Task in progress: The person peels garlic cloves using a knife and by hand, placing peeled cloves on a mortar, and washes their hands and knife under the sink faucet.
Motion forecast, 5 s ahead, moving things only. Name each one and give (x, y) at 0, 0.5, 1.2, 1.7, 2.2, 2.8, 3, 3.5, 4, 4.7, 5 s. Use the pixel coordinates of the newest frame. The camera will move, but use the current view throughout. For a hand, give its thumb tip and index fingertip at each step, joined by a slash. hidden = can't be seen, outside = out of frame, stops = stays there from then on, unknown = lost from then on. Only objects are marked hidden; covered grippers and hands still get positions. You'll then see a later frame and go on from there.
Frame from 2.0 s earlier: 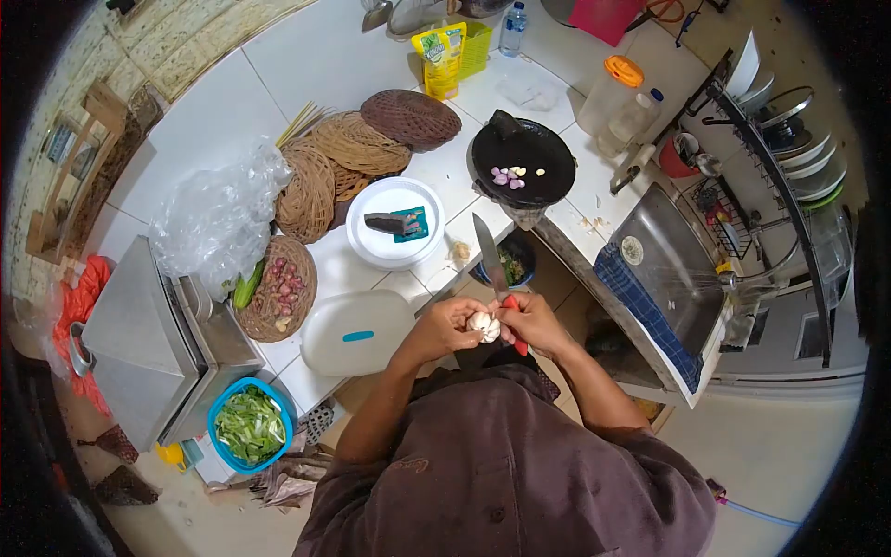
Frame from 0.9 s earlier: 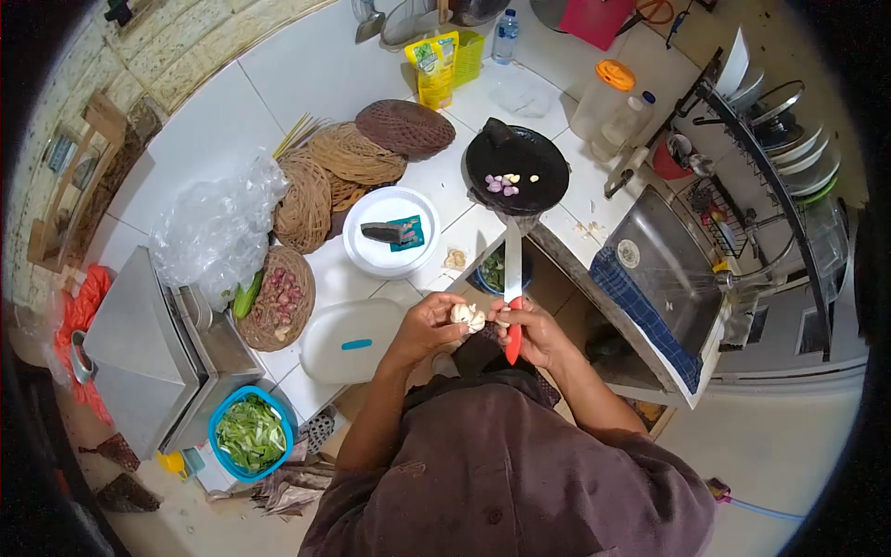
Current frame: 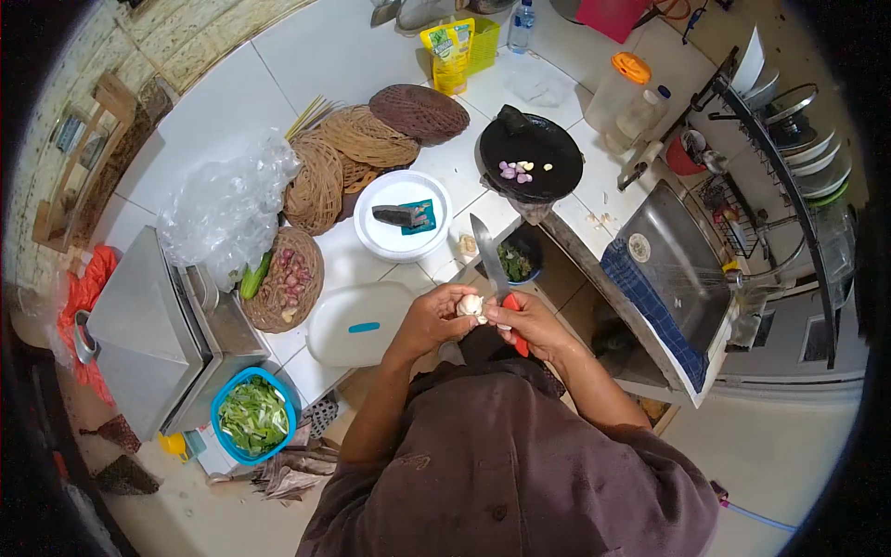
red-handled kitchen knife: (500, 284) (486, 293) (482, 290) (511, 272) (527, 267) (526, 261) (522, 264) (523, 266) (518, 273) (530, 265) (537, 263)
white garlic bulb: (472, 306) (472, 318) (462, 310) (430, 290) (440, 290) (438, 290) (437, 291) (437, 294) (420, 288) (264, 307) (267, 305)
unpeeled garlic cloves: (503, 326) hidden hidden (495, 293) (508, 284) (499, 277) (497, 280) (498, 286) (493, 287) (508, 282) (514, 280)
left hand: (474, 319)/(476, 292) (474, 326)/(478, 307) (471, 328)/(472, 300) (422, 294)/(430, 274) (426, 290)/(438, 274) unknown
right hand: (490, 310)/(490, 311) (483, 327)/(484, 325) (479, 319)/(475, 320) (506, 288)/(490, 281) (526, 267)/(504, 269) (529, 260)/(499, 259) (526, 261)/(496, 261) (521, 270)/(498, 267) (515, 270)/(495, 266) (528, 268)/(510, 262) (535, 265)/(518, 260)

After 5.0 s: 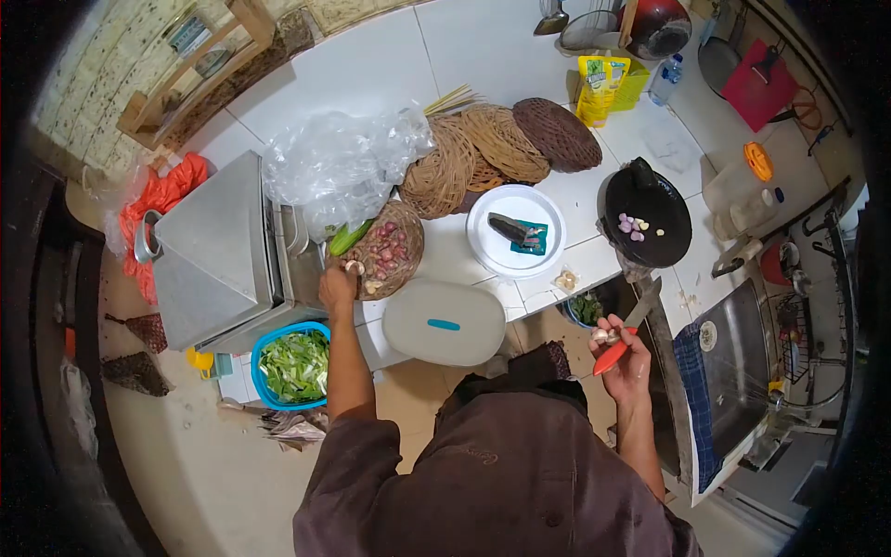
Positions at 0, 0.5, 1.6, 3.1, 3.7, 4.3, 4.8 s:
red-handled kitchen knife: (629, 327) (647, 337) hidden (740, 334) (735, 338) (734, 344) (743, 340)
single garlic clove: hidden hidden (731, 362) hidden hidden (732, 334) (739, 325)
unpeeled garlic cloves: (604, 336) (622, 340) (723, 369) hidden hidden hidden hidden
left hand: (350, 264)/(342, 267) (499, 265)/(508, 263) (733, 353)/(731, 363) (733, 333)/(732, 335) (733, 335)/(732, 339) (735, 332)/(734, 330) (738, 321)/(739, 320)
right hand: (627, 329)/(613, 318) (645, 337)/(631, 325) (739, 395)/(738, 384) (735, 357)/(745, 337) (731, 354)/(737, 341) (739, 344)/(737, 335) (747, 342)/(744, 327)

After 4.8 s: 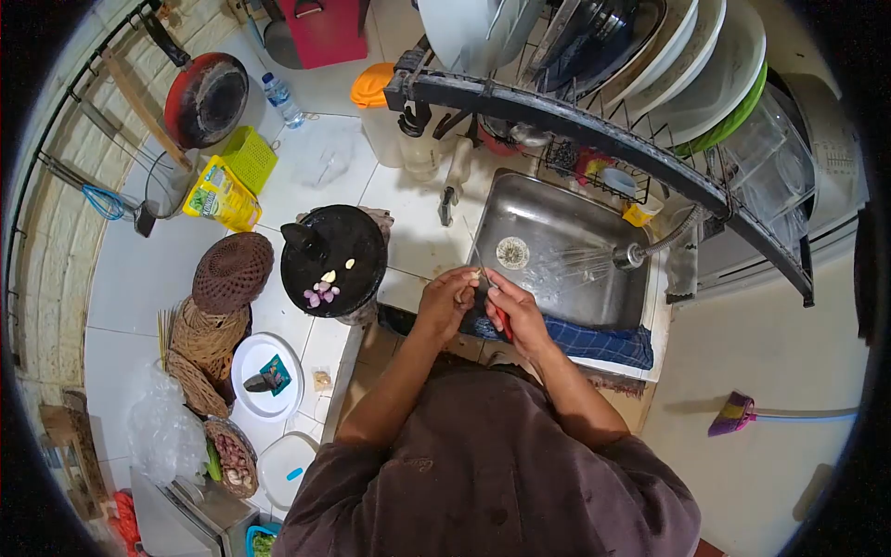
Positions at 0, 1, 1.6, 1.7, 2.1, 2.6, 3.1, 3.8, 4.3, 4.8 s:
red-handled kitchen knife: (489, 290) (437, 268) (431, 269) (430, 269) (426, 267) (428, 272) (435, 259) (427, 264) (417, 270) (419, 268)
single garlic clove: (476, 276) (429, 273) (425, 264) (424, 264) (420, 265) (420, 270) (409, 268) (411, 262) stops
left hand: (467, 277)/(473, 270) (424, 277)/(427, 270) (421, 271)/(422, 266) (420, 270)/(421, 266) (418, 269)/(418, 268) (415, 275)/(419, 269) (405, 270)/(409, 264) (408, 267)/(411, 259) (412, 271)/(413, 261) (412, 273)/(414, 262)
right hand: (492, 291)/(484, 272) (445, 281)/(440, 270) (435, 278)/(430, 264) (435, 277)/(430, 263) (431, 277)/(428, 265) (432, 274)/(423, 268) (437, 266)/(431, 261) (433, 273)/(427, 267) (423, 285)/(417, 264) (427, 281)/(421, 267)

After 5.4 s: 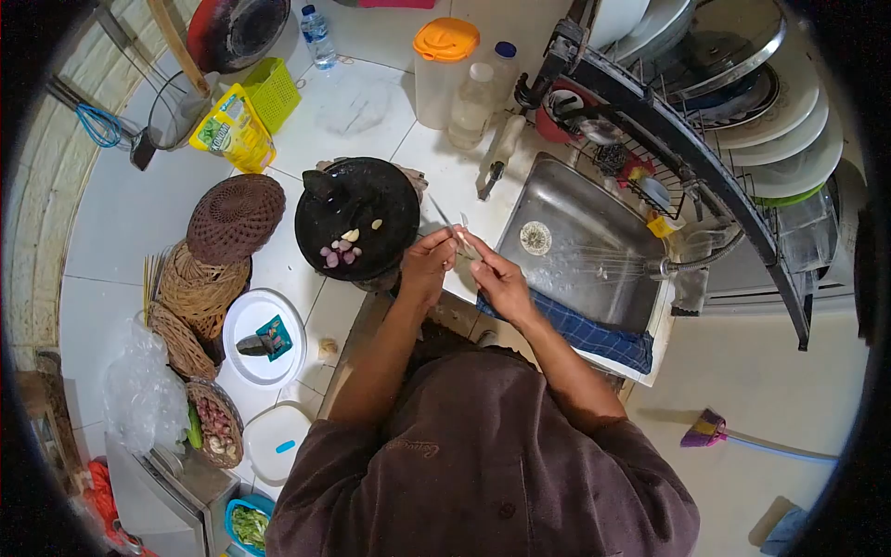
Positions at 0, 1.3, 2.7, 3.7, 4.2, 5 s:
left hand: (454, 242)/(458, 228) (459, 244)/(460, 234) (460, 243)/(466, 234) (460, 253)/(468, 247) (458, 253)/(464, 257) (451, 245)/(455, 238)

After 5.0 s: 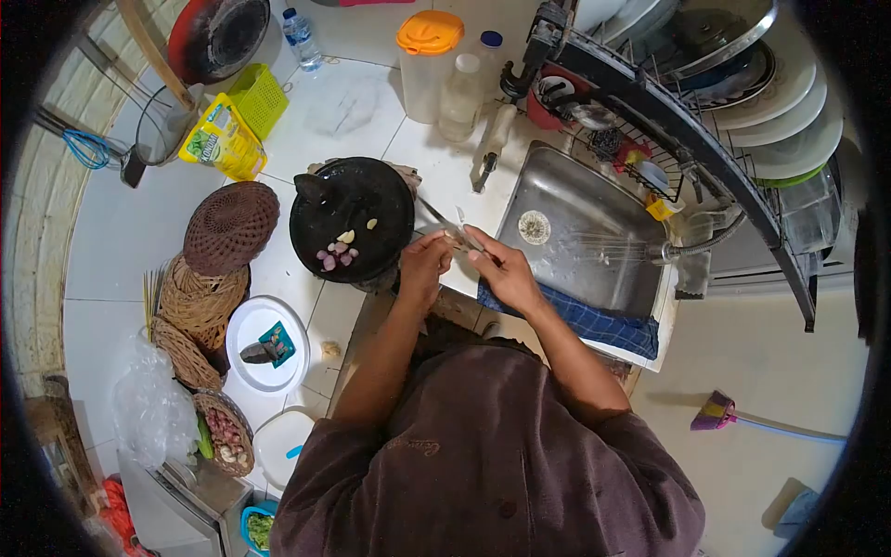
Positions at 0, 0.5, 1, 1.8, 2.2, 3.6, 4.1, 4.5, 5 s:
red-handled kitchen knife: (465, 238) (462, 242) (460, 244) (464, 238) (462, 243) (479, 220) (549, 255) (592, 257) (627, 284)
single garlic clove: (451, 237) (453, 244) (453, 244) (450, 233) (451, 237) (428, 239) (473, 243) (569, 263) hidden
unpeeled garlic cloves: hidden hidden hidden hidden hidden hidden (451, 264) (544, 277) hidden
left hand: (447, 241)/(450, 234) (454, 245)/(456, 254) (450, 246)/(458, 247) (446, 237)/(447, 227) (444, 239)/(449, 231) (420, 240)/(427, 244) (459, 241)/(462, 237) (560, 262)/(562, 263) (617, 248)/(617, 248)
right hand: (474, 256)/(471, 230) (469, 262)/(466, 235) (471, 260)/(466, 240) (474, 250)/(468, 230) (466, 256)/(457, 233) (468, 232)/(477, 231) (536, 257)/(526, 246) (586, 246)/(582, 242) (627, 275)/(621, 273)

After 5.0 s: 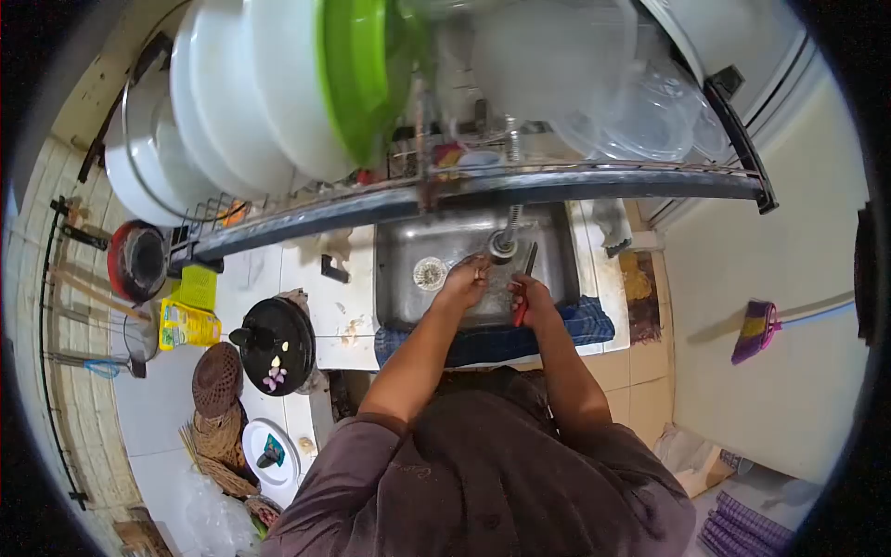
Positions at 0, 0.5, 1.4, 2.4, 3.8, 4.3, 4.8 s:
red-handled kitchen knife: (526, 283) (504, 282) (468, 307) (400, 311) (355, 323) (353, 335) (340, 329)
unpeeled garlic cloves: hidden hidden hidden (326, 344) (346, 328) stops
left hand: (485, 259)/(484, 260) (476, 262)/(479, 255) (416, 322)/(417, 320) (318, 337)/(327, 325) (344, 329)/(344, 326) (346, 334)/(341, 331) (334, 335)/(340, 324)
right hand: (520, 275)/(513, 276) (496, 267)/(492, 271) (464, 308)/(461, 311) (385, 318)/(385, 297) (360, 335)/(360, 320) (352, 328)/(346, 329) (342, 329)/(337, 329)

